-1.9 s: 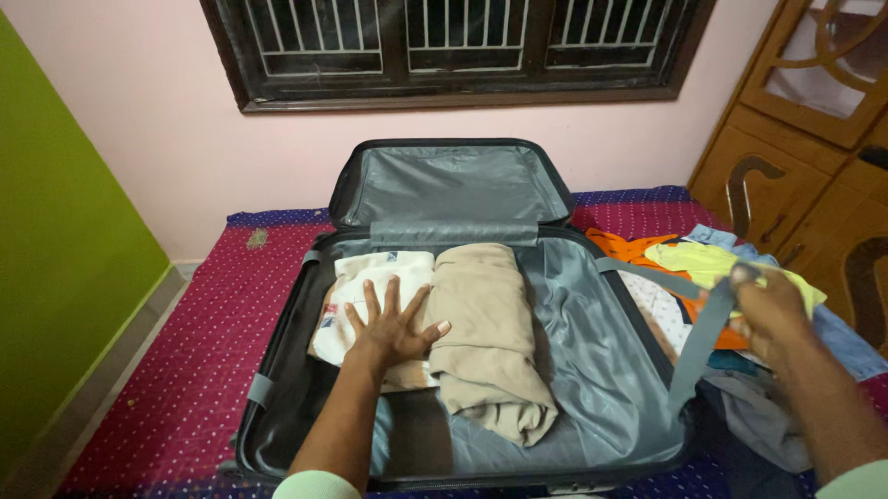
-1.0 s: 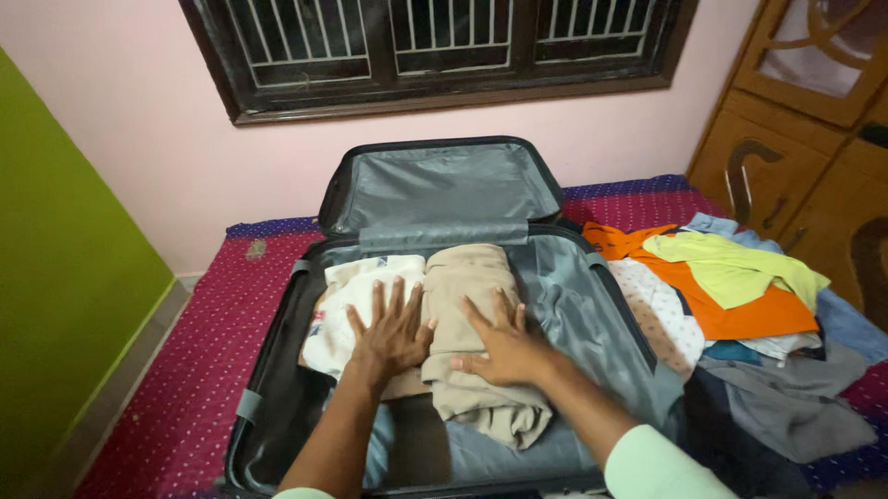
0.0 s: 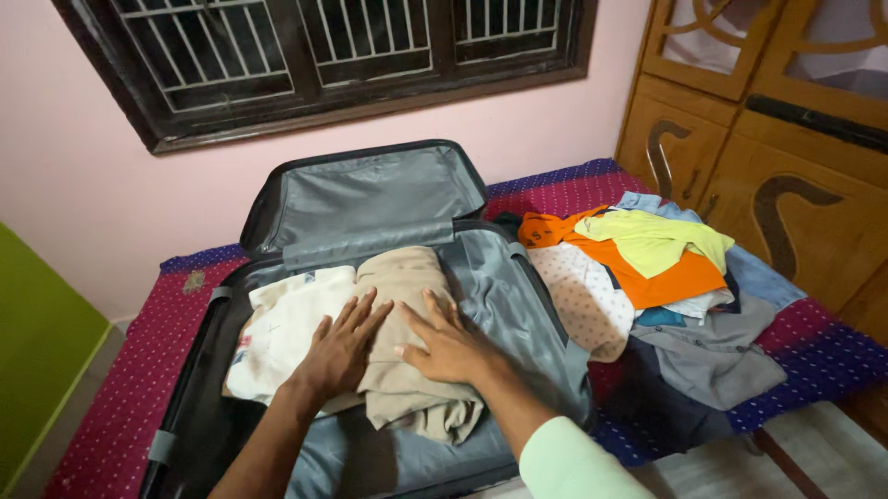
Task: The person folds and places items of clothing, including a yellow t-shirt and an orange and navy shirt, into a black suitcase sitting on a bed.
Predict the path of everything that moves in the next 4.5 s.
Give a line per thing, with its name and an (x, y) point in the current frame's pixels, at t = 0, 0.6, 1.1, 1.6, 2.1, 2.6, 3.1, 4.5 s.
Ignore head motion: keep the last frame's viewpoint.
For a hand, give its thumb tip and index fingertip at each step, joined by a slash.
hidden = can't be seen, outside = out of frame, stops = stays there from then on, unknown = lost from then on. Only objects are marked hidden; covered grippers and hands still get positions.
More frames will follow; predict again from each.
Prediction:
left hand: (366, 344)/(388, 303) (381, 331)/(391, 291) (414, 333)/(396, 305) (416, 306)/(411, 269) (420, 292)/(422, 259) (585, 252)/(602, 232) (629, 268)/(638, 248) (638, 211)/(632, 250)
right hand: (400, 355)/(402, 304) (396, 383)/(409, 302) (400, 382)/(405, 320) (409, 373)/(422, 323) (424, 346)/(431, 308) (618, 254)/(605, 244) (666, 288)/(658, 271) (633, 248)/(631, 237)

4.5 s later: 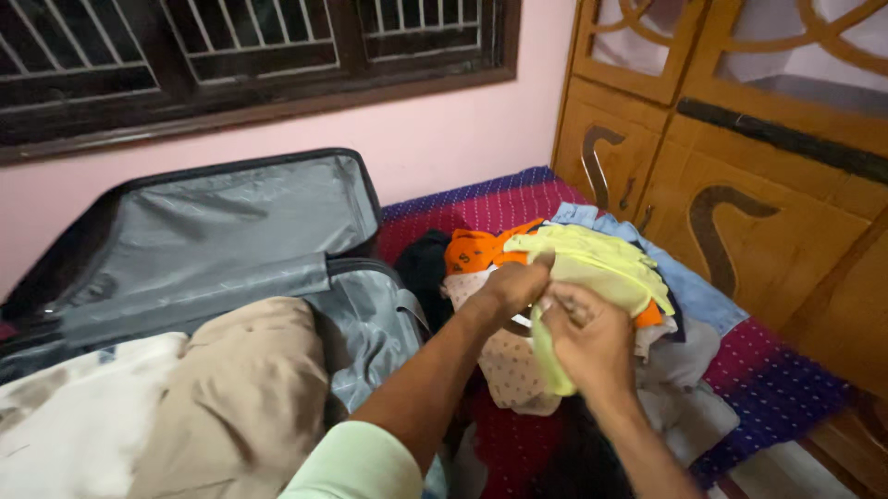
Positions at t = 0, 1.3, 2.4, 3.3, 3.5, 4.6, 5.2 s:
yellow t-shirt: (590, 277) (414, 289) (201, 476) (177, 493) (189, 494) (76, 439) outside
left hand: (553, 246)/(552, 293) (228, 27)/outside outside (57, 472)/(29, 439) outside/(22, 449) outside unknown
right hand: (544, 302)/(542, 286) (556, 396)/(558, 358) (300, 341)/(272, 358) (325, 366)/(313, 334) (333, 346)/(315, 310) (156, 276)/(178, 255) unknown

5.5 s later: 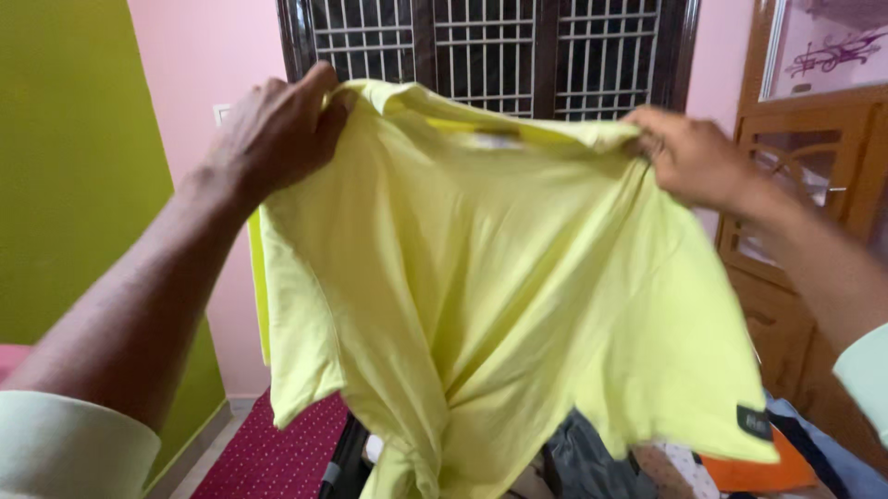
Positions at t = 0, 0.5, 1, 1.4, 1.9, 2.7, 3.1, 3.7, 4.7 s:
yellow t-shirt: (486, 284) (463, 250) (482, 277) (507, 348) (497, 425) (482, 385) (494, 408) (494, 422) (476, 424)
left hand: (344, 97)/(327, 99) (293, 19)/(282, 20) unknown
right hand: (640, 147)/(619, 143) (662, 51)/(657, 55) (692, 72)/(693, 75) (671, 174)/(661, 177) (612, 313)/(609, 312) (568, 301)/(572, 302) (560, 330)/(568, 332) (588, 358)/(595, 364) (510, 405)/(508, 385)

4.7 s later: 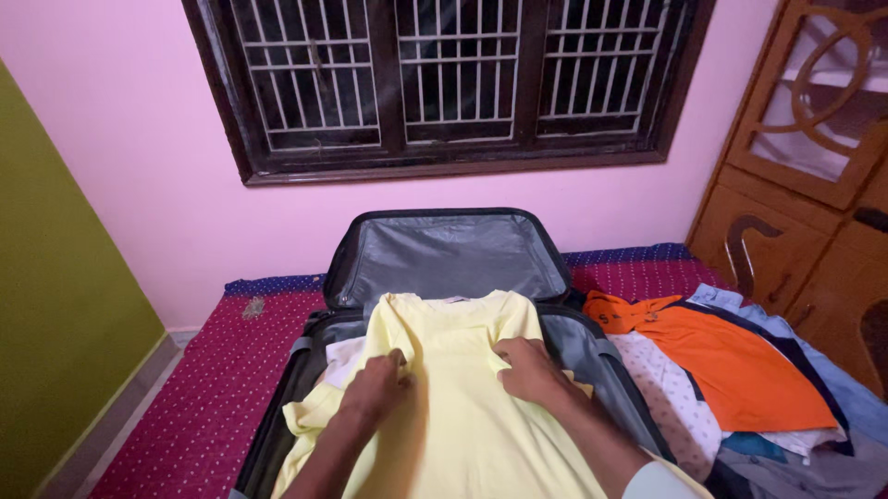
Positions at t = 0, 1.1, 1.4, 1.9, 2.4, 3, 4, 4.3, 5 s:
yellow t-shirt: (455, 402) (465, 430) (463, 428) (464, 433) (475, 440) (475, 457) (466, 475) (471, 471) (478, 477)
left hand: (408, 379)/(398, 363) (409, 399)/(397, 379) (424, 427)/(432, 402) (416, 419)/(402, 408) (451, 426)/(439, 397) (466, 410)/(458, 393) (456, 409)/(459, 400) (452, 417)/(459, 395) (434, 402)/(444, 378)
right hand: (499, 376)/(496, 349) (516, 370)/(518, 358) (490, 415)/(477, 371) (491, 396)/(491, 382) (499, 412)/(501, 391) (478, 430)/(476, 393) (476, 443)/(463, 410) (478, 430)/(473, 401) (525, 420)/(499, 396)

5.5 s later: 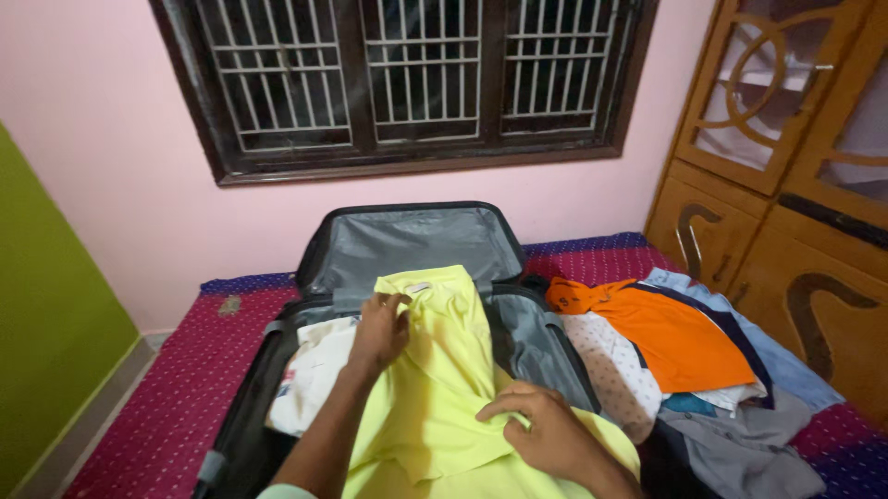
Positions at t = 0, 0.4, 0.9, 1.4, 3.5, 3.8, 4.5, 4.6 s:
yellow t-shirt: (444, 395) (444, 371) (446, 367) (465, 363) (346, 163) (360, 271) (418, 322) (421, 329)
left hand: (406, 316)/(409, 299) (417, 289)/(420, 283) (413, 284)/(409, 276) (320, 265)/(333, 260) unknown
right hand: (514, 425)/(485, 416) (502, 422)/(489, 410) (525, 400)/(506, 392) (585, 345)/(560, 335) outside (811, 58)/(785, 35) (584, 232)/(561, 218) (570, 254)/(547, 241)

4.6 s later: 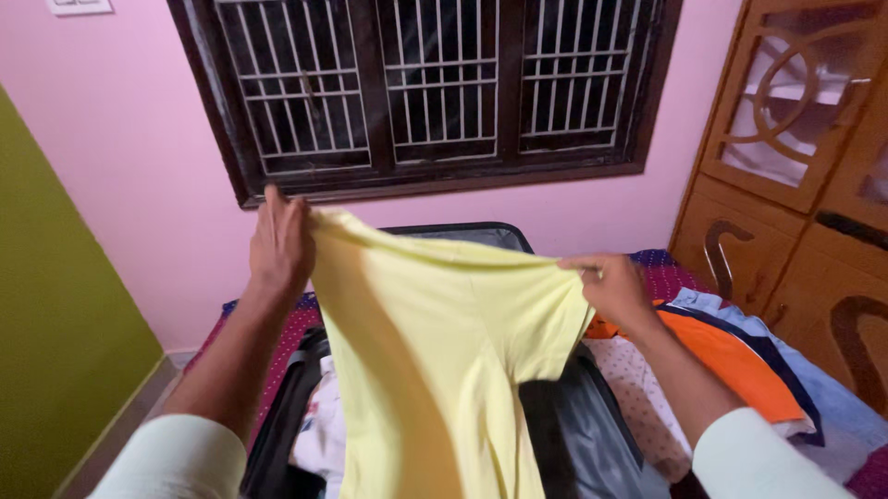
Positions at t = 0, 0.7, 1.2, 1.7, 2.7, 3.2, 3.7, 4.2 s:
yellow t-shirt: (437, 353) (443, 344) (447, 365) (439, 382) (434, 471) (431, 496) outside outside
left hand: (302, 222)/(303, 217) (375, 252)/(364, 234) (423, 282)/(429, 283) (414, 318)/(401, 315) (374, 496)/(373, 472) (338, 498)/(320, 485) outside/(343, 498) outside
right hand: (588, 276)/(565, 262) (552, 276)/(541, 270) (527, 276)/(527, 252) (470, 309)/(461, 292) (499, 497)/(503, 453) outside/(490, 497) outside outside

